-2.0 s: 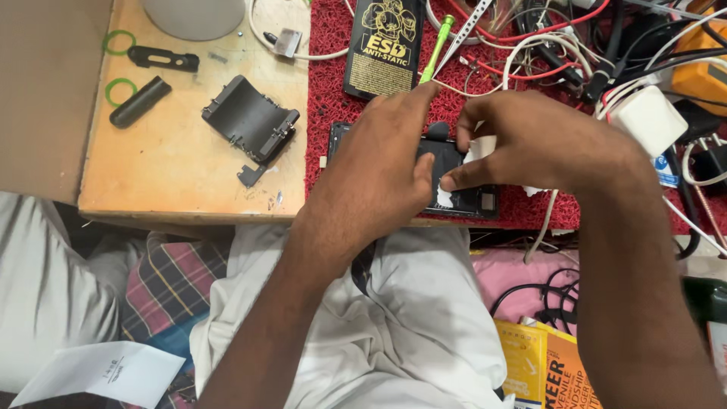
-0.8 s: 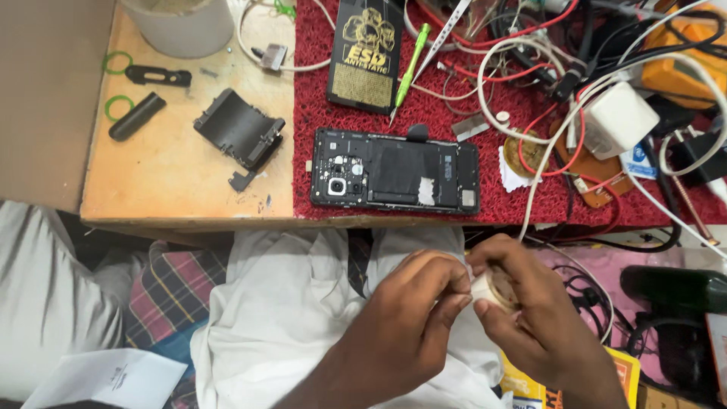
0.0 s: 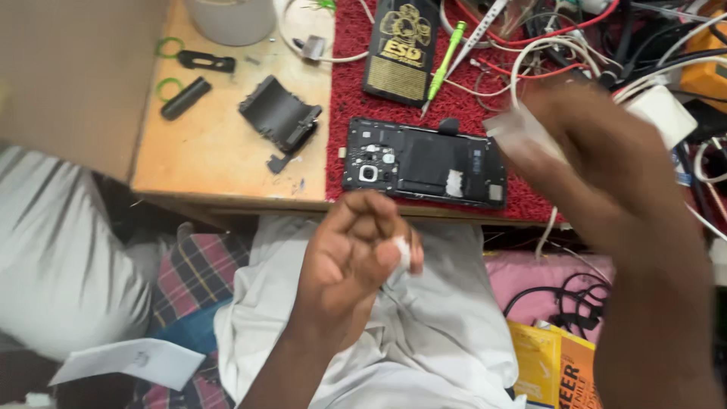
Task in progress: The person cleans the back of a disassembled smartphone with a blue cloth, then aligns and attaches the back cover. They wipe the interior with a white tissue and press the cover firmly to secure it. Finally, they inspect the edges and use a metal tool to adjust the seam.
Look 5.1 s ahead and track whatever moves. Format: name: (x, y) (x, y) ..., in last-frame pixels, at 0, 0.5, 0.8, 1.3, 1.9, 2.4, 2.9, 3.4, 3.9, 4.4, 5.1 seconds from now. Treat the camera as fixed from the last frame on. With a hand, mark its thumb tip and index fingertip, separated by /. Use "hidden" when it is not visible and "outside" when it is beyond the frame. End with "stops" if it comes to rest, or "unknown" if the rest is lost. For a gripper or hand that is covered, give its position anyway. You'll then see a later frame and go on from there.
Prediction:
small roll of white tape: (525, 134) (395, 75) (388, 76) stops
small piece of white tape: (401, 252) (381, 226) (422, 244) (451, 281) (466, 287) (471, 287) (498, 242) (478, 115) (457, 141) (452, 149) (451, 155)
left hand: (403, 263)/(393, 224) (391, 246)/(360, 193) (427, 263)/(388, 176) (446, 291)/(440, 171) (457, 290)/(464, 175) (457, 288)/(469, 177) (447, 239)/(433, 165) (449, 159)/(454, 60) (445, 169)/(463, 78) (444, 169)/(459, 81) (439, 167)/(460, 96)
right hand: (533, 176)/(530, 162) (391, 116)/(380, 52) (445, 251)/(425, 230) (465, 284)/(458, 267) (471, 283)/(469, 264) (478, 298)/(476, 267) (509, 235)/(507, 222) (489, 111)/(492, 115) (471, 144)/(474, 131) (462, 169)/(461, 150) (504, 212)/(455, 165)

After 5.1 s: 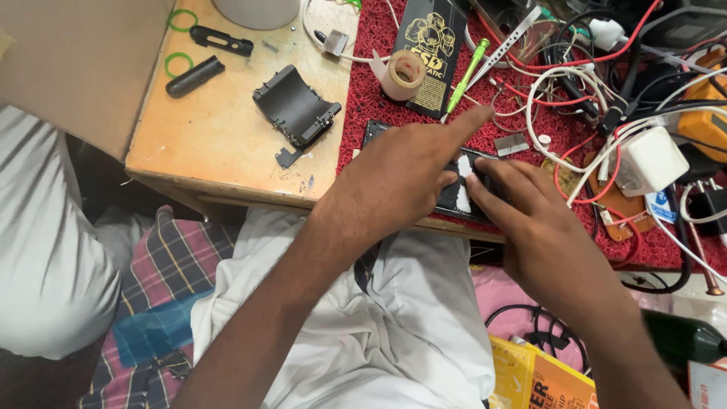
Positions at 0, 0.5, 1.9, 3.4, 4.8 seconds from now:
black phone back cover with round camera window: hidden hidden hidden (450, 305) (608, 186)
left hand: (451, 178)/(483, 107) (452, 175)/(480, 137) (374, 208)/(356, 118) (305, 225)/(409, 180) (392, 226)/(384, 197)
right hand: (514, 229)/(469, 177) (513, 241)/(473, 182) (517, 207)/(499, 135) (413, 368)/(522, 273) (572, 203)/(567, 189)

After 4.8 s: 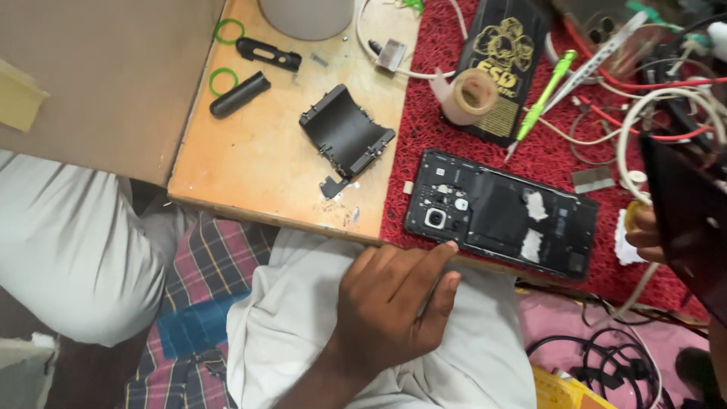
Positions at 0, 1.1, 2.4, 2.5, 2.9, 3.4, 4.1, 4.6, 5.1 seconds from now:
black phone back cover with round camera window: (693, 222) (693, 217) (511, 200) (510, 200) (556, 186) (561, 201) (492, 203) stops
left hand: (449, 274)/(444, 242) outside/(590, 347) (404, 237)/(387, 203) (404, 234)/(388, 200) (402, 234)/(394, 205) (392, 247)/(396, 221) (406, 232)/(397, 201) (401, 240)/(407, 212) (407, 244)/(418, 215)
right hand: (645, 237)/(639, 217) (713, 263)/(616, 222) (515, 254)/(519, 183) (513, 255)/(517, 184) (553, 237)/(568, 169) (561, 251)/(575, 185) (510, 260)/(510, 194) (504, 263)/(503, 196) (495, 260)/(498, 202)

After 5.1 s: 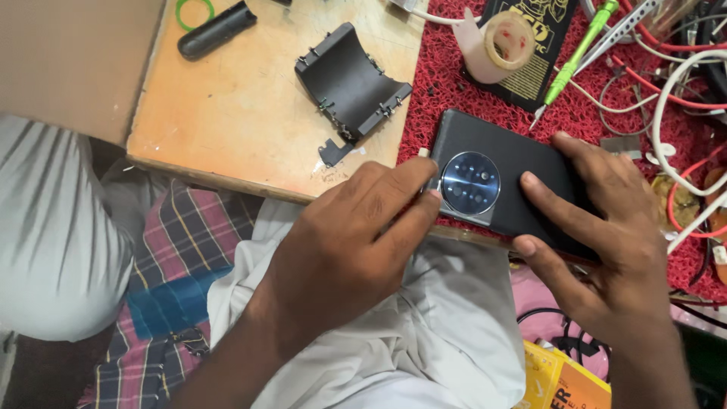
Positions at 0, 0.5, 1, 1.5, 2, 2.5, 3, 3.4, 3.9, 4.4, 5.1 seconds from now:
black smartphone body: (519, 189) (519, 189) (519, 189) (519, 189) (519, 189) (519, 189) (519, 189) (519, 189) (519, 189) (519, 189) (498, 277)
black phone back cover with round camera window: (520, 185) (523, 185) (529, 186) (533, 190) (534, 194) (527, 185) (525, 182) (524, 181) (523, 186) (524, 187) (503, 289)
left hand: (418, 228)/(435, 194) (450, 248)/(474, 213) (442, 237)/(465, 206) (431, 215)/(435, 198) (416, 210)/(423, 193) (406, 212)/(418, 197) (410, 221)/(421, 203) (412, 224)/(421, 203) (424, 218)/(428, 202) (433, 249)/(428, 236) (503, 322)/(501, 279)
right hand: (514, 246)/(525, 179) (511, 243)/(524, 182) (509, 249)/(520, 199) (513, 249)/(524, 197) (521, 244)/(532, 193) (525, 240)/(531, 186) (512, 237)/(516, 199) (520, 235)/(497, 209) (505, 252)/(510, 199) (511, 257)/(532, 184) (485, 332)/(553, 320)

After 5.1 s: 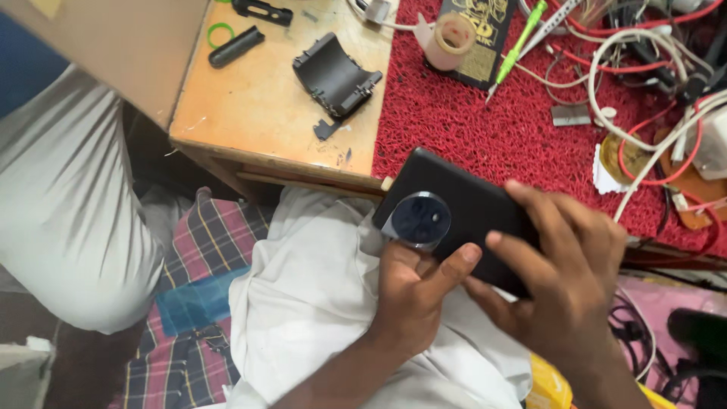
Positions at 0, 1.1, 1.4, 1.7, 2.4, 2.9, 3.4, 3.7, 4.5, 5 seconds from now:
black smartphone body: (468, 223) (480, 264) (471, 266) (484, 280) (494, 293) (502, 305) (499, 361) (509, 357) (502, 354) (506, 351)
black phone back cover with round camera window: (468, 225) (485, 271) (475, 274) (488, 289) (499, 301) (507, 317) (504, 366) (517, 362) (510, 360) (514, 357)
left hand: (473, 256)/(471, 224) (467, 289)/(456, 244) (463, 294)/(451, 253) (464, 306)/(456, 271) (482, 325)/(483, 287) (493, 337)/(501, 308) (496, 380)/(477, 364) (505, 393)/(486, 378) (505, 388)/(482, 381) (507, 387)/(482, 379)
right hand: (460, 267)/(500, 230) (591, 319)/(579, 288) (580, 324)/(575, 293) (553, 317)/(569, 289) (524, 318)/(537, 271) (537, 320)/(544, 275) (530, 339)/(515, 307) (538, 345)/(521, 330) (531, 336)/(509, 324) (528, 332)/(516, 330)

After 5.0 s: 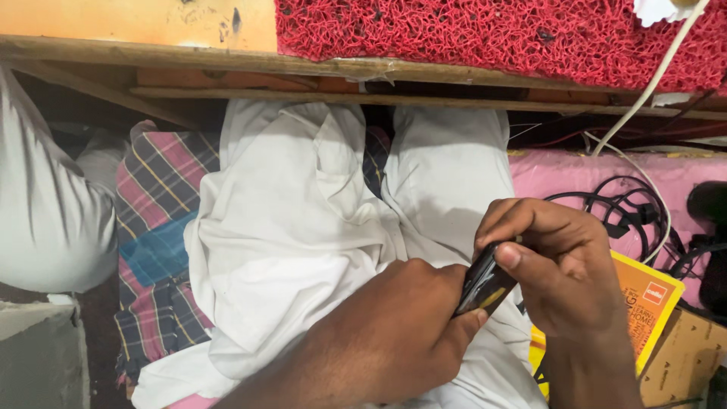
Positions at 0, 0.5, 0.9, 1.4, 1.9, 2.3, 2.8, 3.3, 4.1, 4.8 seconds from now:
black smartphone body: (482, 281) (487, 295) (490, 282) (512, 266) (501, 280) (481, 296) (465, 264) (472, 256) (456, 235) (486, 139)
black phone back cover with round camera window: (488, 286) (494, 300) (497, 288) (517, 273) (507, 287) (484, 301) (465, 266) (472, 258) (456, 238) (486, 139)
left hand: (477, 322)/(453, 315) (478, 342)/(453, 326) (489, 319)/(474, 294) (486, 310)/(468, 300) (485, 297)/(457, 312) (471, 276)/(457, 293) (447, 249)/(451, 250) (450, 252)/(450, 249) (444, 234)/(451, 208) (476, 120)/(480, 106)
right hand: (505, 254)/(493, 254) (526, 283)/(499, 265) (532, 250)/(514, 242) (564, 261)/(536, 225) (557, 242)/(523, 234) (535, 222)/(505, 216) (537, 218)/(515, 221) (525, 228)/(514, 211) (498, 236)/(499, 225) (522, 234)/(500, 267)

